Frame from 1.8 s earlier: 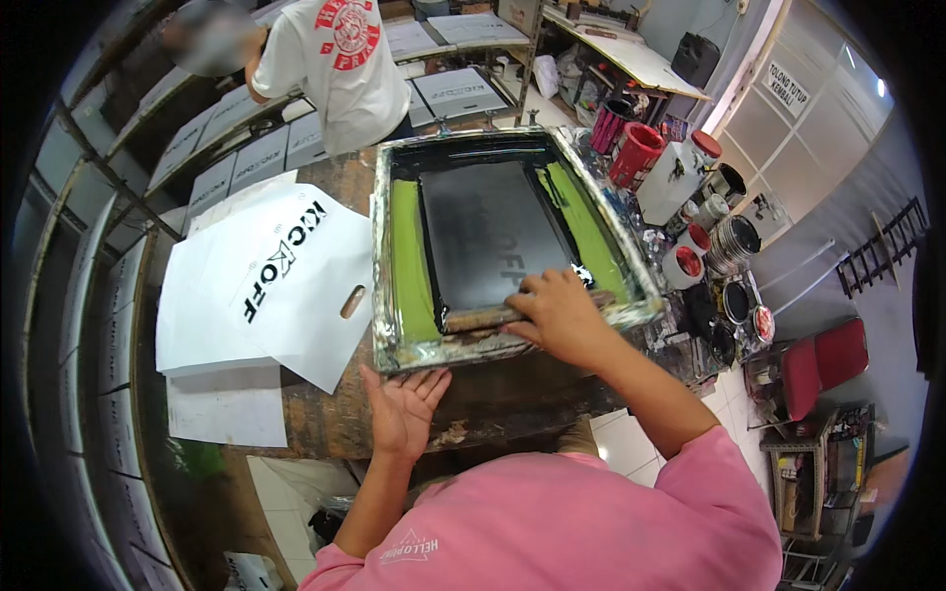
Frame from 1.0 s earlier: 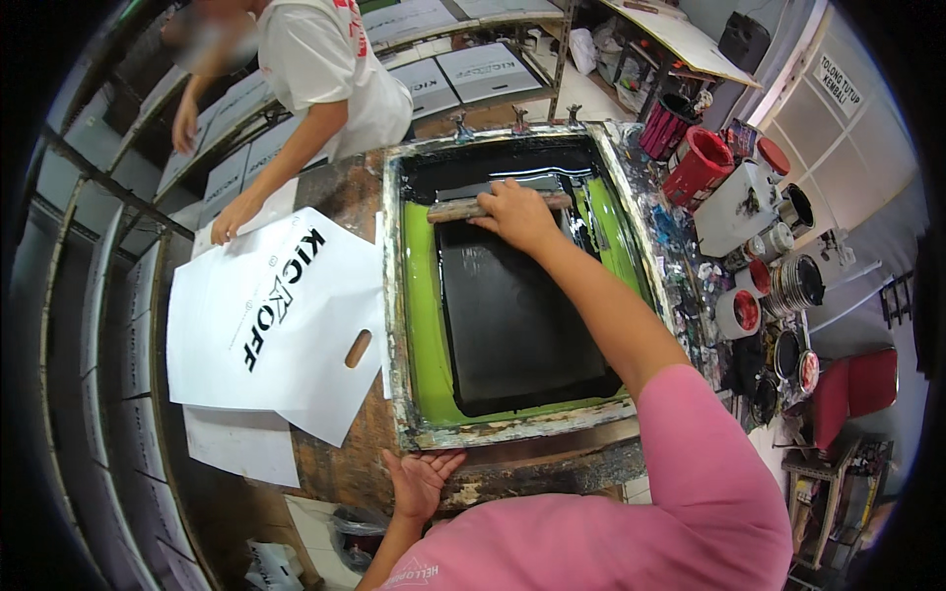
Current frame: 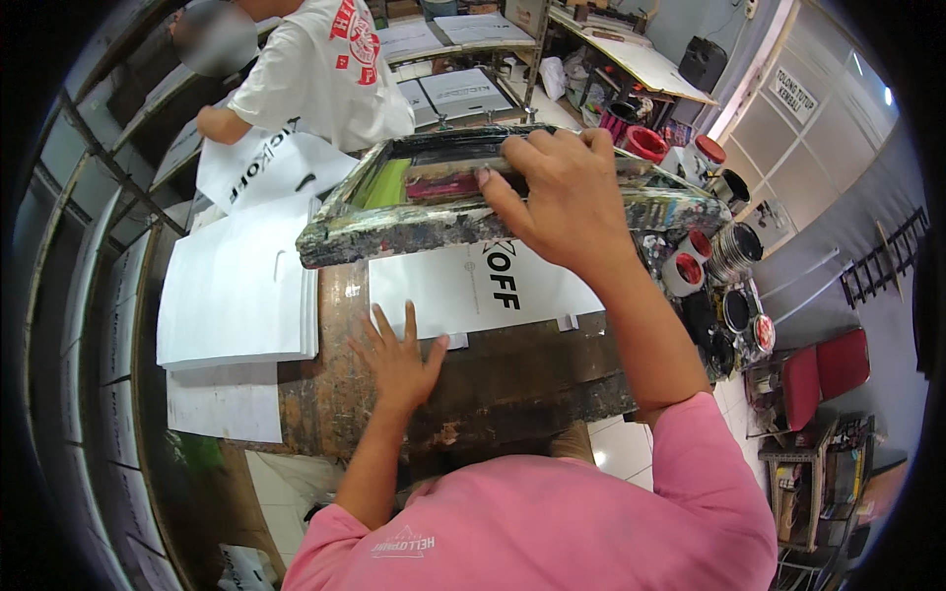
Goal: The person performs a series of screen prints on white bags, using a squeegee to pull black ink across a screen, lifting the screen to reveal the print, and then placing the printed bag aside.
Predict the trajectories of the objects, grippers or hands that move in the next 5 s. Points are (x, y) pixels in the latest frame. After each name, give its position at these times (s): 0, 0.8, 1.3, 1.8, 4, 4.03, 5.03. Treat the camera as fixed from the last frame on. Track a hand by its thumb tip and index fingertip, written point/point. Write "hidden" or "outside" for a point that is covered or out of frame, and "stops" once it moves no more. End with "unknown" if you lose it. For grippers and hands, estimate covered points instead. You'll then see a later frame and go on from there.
wooden squeegee: (517, 177) (503, 96) (499, 118) (512, 294) (506, 147) (506, 146) (498, 117)
ink-stained screen printing frame: (506, 189) (483, 157) (484, 161) (488, 234) (495, 183) (494, 183) (488, 167)
white plastic bag: (485, 273) (436, 241) (283, 318) (239, 295) hidden hidden hidden
white plastic bag: hidden (484, 259) (484, 259) (484, 259) (484, 259) (484, 259) (417, 262)
left hand: (448, 341)/(403, 303) (332, 301)/(313, 278) (186, 308)/(171, 285) (348, 377)/(409, 355) (451, 354)/(410, 317) (451, 354)/(409, 317) (307, 288)/(291, 263)
right hand: (486, 180)/(518, 168) (476, 97)/(512, 86) (479, 119)/(519, 116) (522, 304)/(509, 275) (472, 148)/(507, 138) (472, 145)/(508, 136) (480, 116)/(509, 103)

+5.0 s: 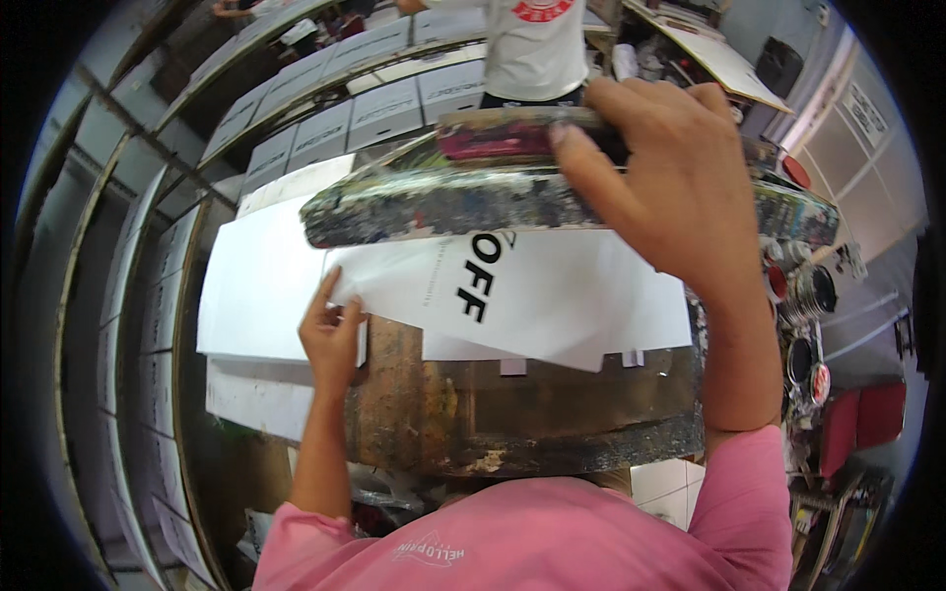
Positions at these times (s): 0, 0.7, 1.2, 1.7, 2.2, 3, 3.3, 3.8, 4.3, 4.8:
wooden squeegee: (599, 140) (627, 169) (567, 378) (556, 238) (564, 270) (627, 191) (626, 147) (626, 108) (625, 143) (584, 295)
ink-stained screen printing frame: (569, 180) (602, 181) (561, 263) (561, 263) (561, 263) (601, 210) (592, 181) (582, 155) (580, 172) (564, 261)
white plastic bag: (480, 281) (310, 249) (310, 249) (310, 249) (310, 249) (310, 249) (310, 249) hidden hidden hidden
white plastic bag: (621, 318) (621, 318) (621, 318) (621, 318) (621, 318) (621, 318) (570, 291) (482, 274) (317, 289) (312, 264)
left hand: (355, 298)/(339, 268) (320, 270)/(305, 240) (407, 387)/(465, 392) (401, 407)/(459, 411) (406, 401)/(460, 395) (504, 373)/(461, 330) (518, 357)/(470, 315) (351, 298)/(330, 269) (239, 274)/(223, 254) (398, 396)/(453, 394)
right hand: (577, 140)/(612, 122) (578, 175)/(618, 129) (544, 393)/(554, 372) (532, 253)/(543, 237) (537, 278)/(554, 263) (573, 191)/(617, 175) (572, 144)/(622, 135) (581, 104)/(634, 101) (574, 135)/(628, 108) (573, 311)/(567, 291)

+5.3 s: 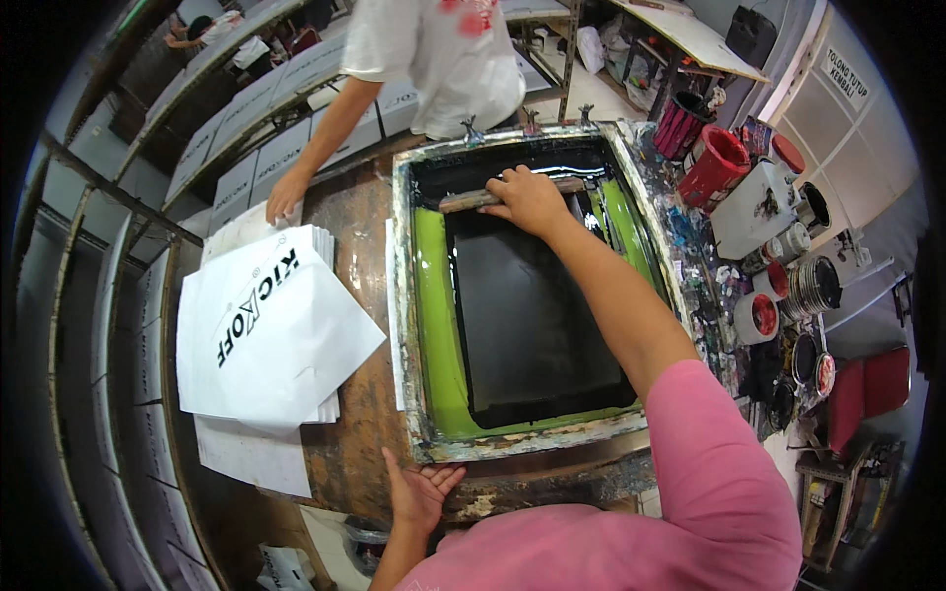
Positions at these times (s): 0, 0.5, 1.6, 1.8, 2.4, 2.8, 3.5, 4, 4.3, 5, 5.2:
wooden squeegee: (513, 194) (550, 363) (590, 241) (576, 206) (558, 153) (548, 194) (587, 238) (554, 413) (537, 309) (550, 326) (567, 409)
ink-stained screen printing frame: (529, 285) (529, 285) (553, 237) (533, 222) (523, 190) (534, 203) (555, 205) (538, 288) stops
white plastic bag: (522, 389) (522, 389) (522, 389) (523, 374) (442, 374) (361, 395) (219, 364) stops
left hand: (380, 449)/(424, 454) (376, 445)/(434, 437) (496, 416)/(440, 377) (486, 402)/(437, 366) (310, 370)/(298, 338) (211, 358)/(206, 328) (282, 377)/(288, 335) (374, 447)/(440, 436) (377, 459)/(429, 450) (374, 453)/(435, 440) (370, 456)/(430, 437)
right hand: (486, 211)/(496, 194) (525, 382)/(530, 358) (500, 266)/(564, 217) (489, 223)/(571, 184) (501, 159)/(585, 141) (513, 200)/(586, 174) (525, 269)/(564, 144) (529, 436)/(537, 411) (512, 328)/(516, 301) (518, 337)/(536, 316) (539, 427)/(556, 402)

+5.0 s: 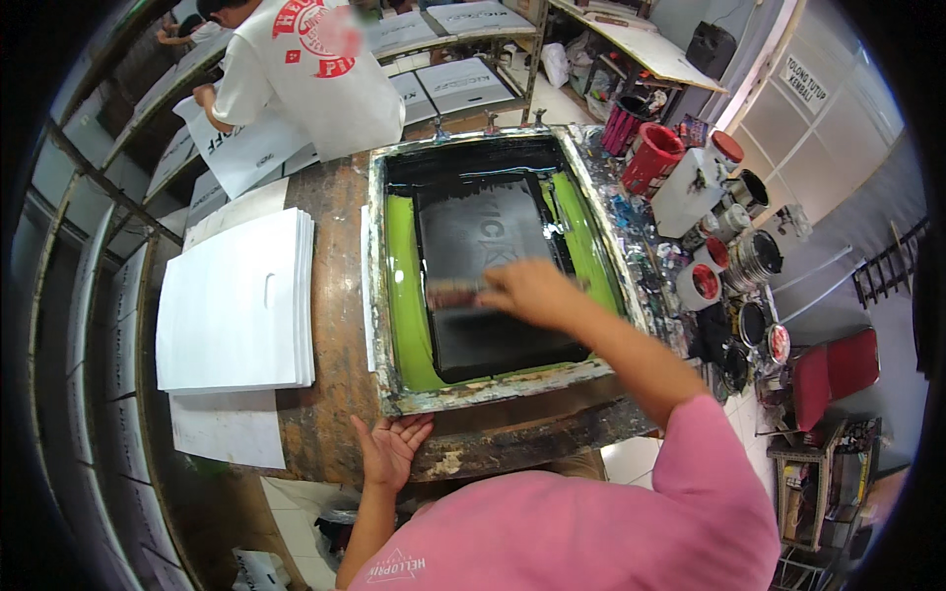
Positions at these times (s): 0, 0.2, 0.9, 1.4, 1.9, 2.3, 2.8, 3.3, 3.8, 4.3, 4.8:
wooden squeegee: (506, 291) (523, 359) (525, 166) (516, 112) (510, 126) (535, 150) (495, 237) (471, 202) (513, 359) (517, 342) (506, 178)
ink-stained screen printing frame: (495, 263) (495, 263) (498, 189) (489, 161) (480, 167) (505, 176) (491, 265) (491, 265) (491, 265) (494, 259) (497, 193)
white plastic bag: (478, 303) (478, 303) (478, 303) (497, 255) (306, 308) (258, 311) stops
left hand: (346, 416)/(403, 407) (342, 416)/(398, 402) (459, 381)/(406, 346) (403, 295)/(384, 275) (207, 336)/(189, 305) (238, 294)/(216, 270) (355, 407)/(410, 404) (350, 413)/(401, 419) (353, 405)/(408, 402) (316, 413)/(386, 389) (454, 377)/(403, 345)
right hand: (477, 299)/(493, 284) (499, 376)/(512, 354) (465, 175)/(519, 160) (458, 117)/(515, 105) (472, 130)/(521, 117) (484, 161)/(518, 93) (486, 252)/(478, 232) (449, 217)/(456, 200) (493, 374)/(492, 347) (490, 362)/(507, 339) (458, 188)/(503, 171)

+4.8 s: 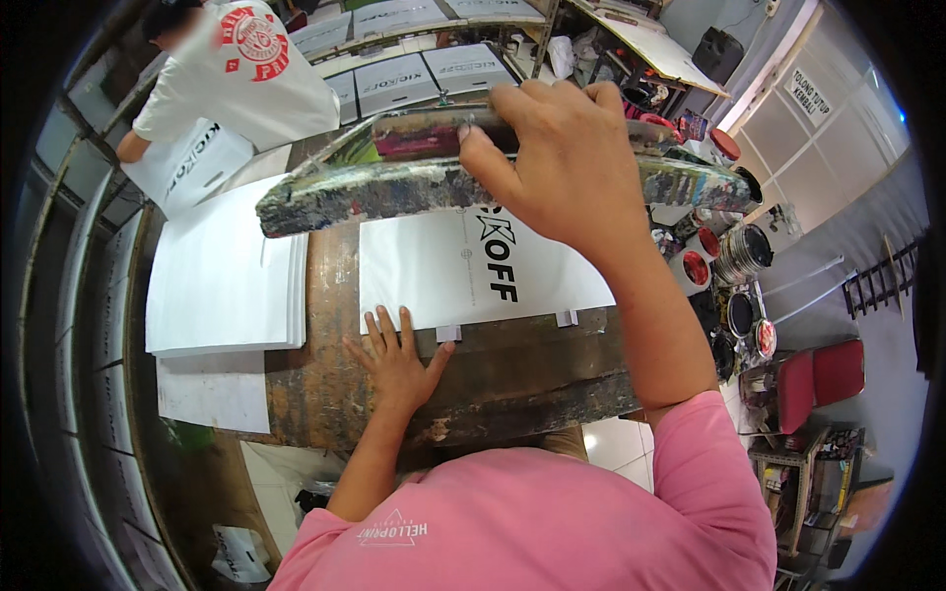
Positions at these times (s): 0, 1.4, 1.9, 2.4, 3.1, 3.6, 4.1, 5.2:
wooden squeegee: (517, 136) (506, 100) (505, 106) (508, 98) (512, 103) (515, 115) (503, 116) (520, 106)
ink-stained screen printing frame: (503, 163) (496, 145) (494, 148) (500, 145) (505, 146) (499, 152) (494, 150) (503, 143)
white plastic bag: (485, 263) (448, 261) (442, 265) (398, 255) (282, 303) (278, 321) stops
white plastic bag: hidden hidden hidden hidden (369, 303) (342, 331) (342, 331) (373, 299)
left hand: (447, 344)/(398, 310) (342, 286)/(324, 275) (337, 275)/(326, 274) (254, 243)/(245, 237) (193, 281)/(172, 266) (473, 396)/(467, 371) (428, 389)/(404, 363) (353, 278)/(353, 304)
right hand: (474, 139)/(515, 131) (481, 102)/(518, 92) (479, 105)/(513, 95) (488, 100)/(517, 84) (479, 100)/(514, 82) (475, 120)/(517, 112) (476, 119)/(515, 108) (469, 104)/(508, 92)

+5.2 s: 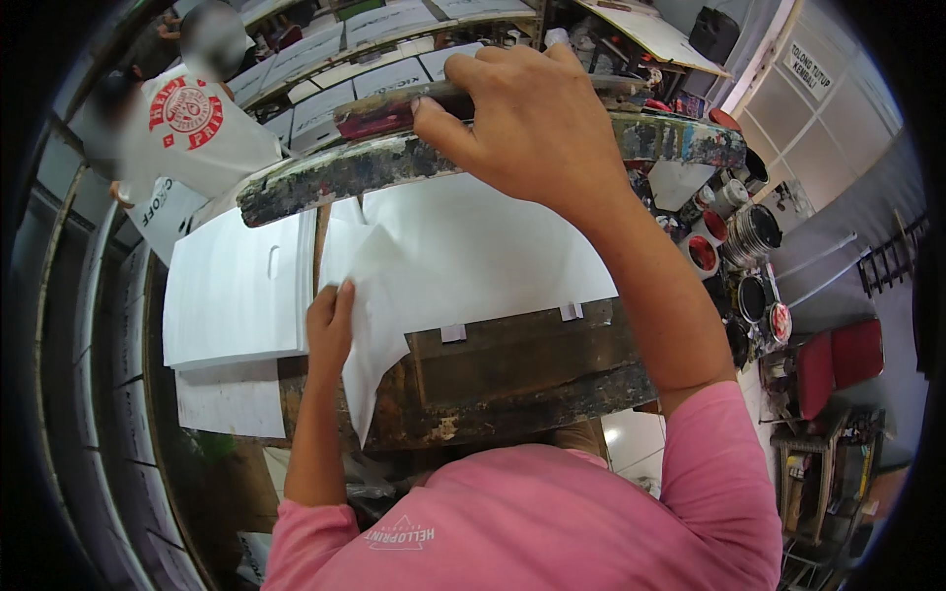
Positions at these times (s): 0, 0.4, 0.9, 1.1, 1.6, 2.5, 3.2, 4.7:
wooden squeegee: (488, 103) (486, 97) (465, 75) (467, 82) (463, 83) (488, 136) (510, 336) (526, 306)
ink-stained screen printing frame: (488, 140) (489, 136) (475, 110) (478, 115) (477, 116) (495, 164) (485, 236) (508, 234)
white plastic bag: (370, 303) (455, 256) (476, 241) (480, 243) (483, 244) (474, 273) hidden hidden
left hand: (356, 283)/(358, 308) (559, 192)/(548, 194) (540, 335)/(506, 277) (548, 335)/(515, 278) (553, 337)/(519, 281) (327, 328)/(365, 233) (348, 381)/(420, 376) (331, 388)/(398, 367)
right hand: (433, 109)/(477, 91) (431, 103)/(474, 89) (429, 65)/(487, 83) (422, 72)/(486, 93) (433, 71)/(484, 90) (454, 139)/(482, 81) (492, 356)/(493, 330) (496, 323)/(515, 297)

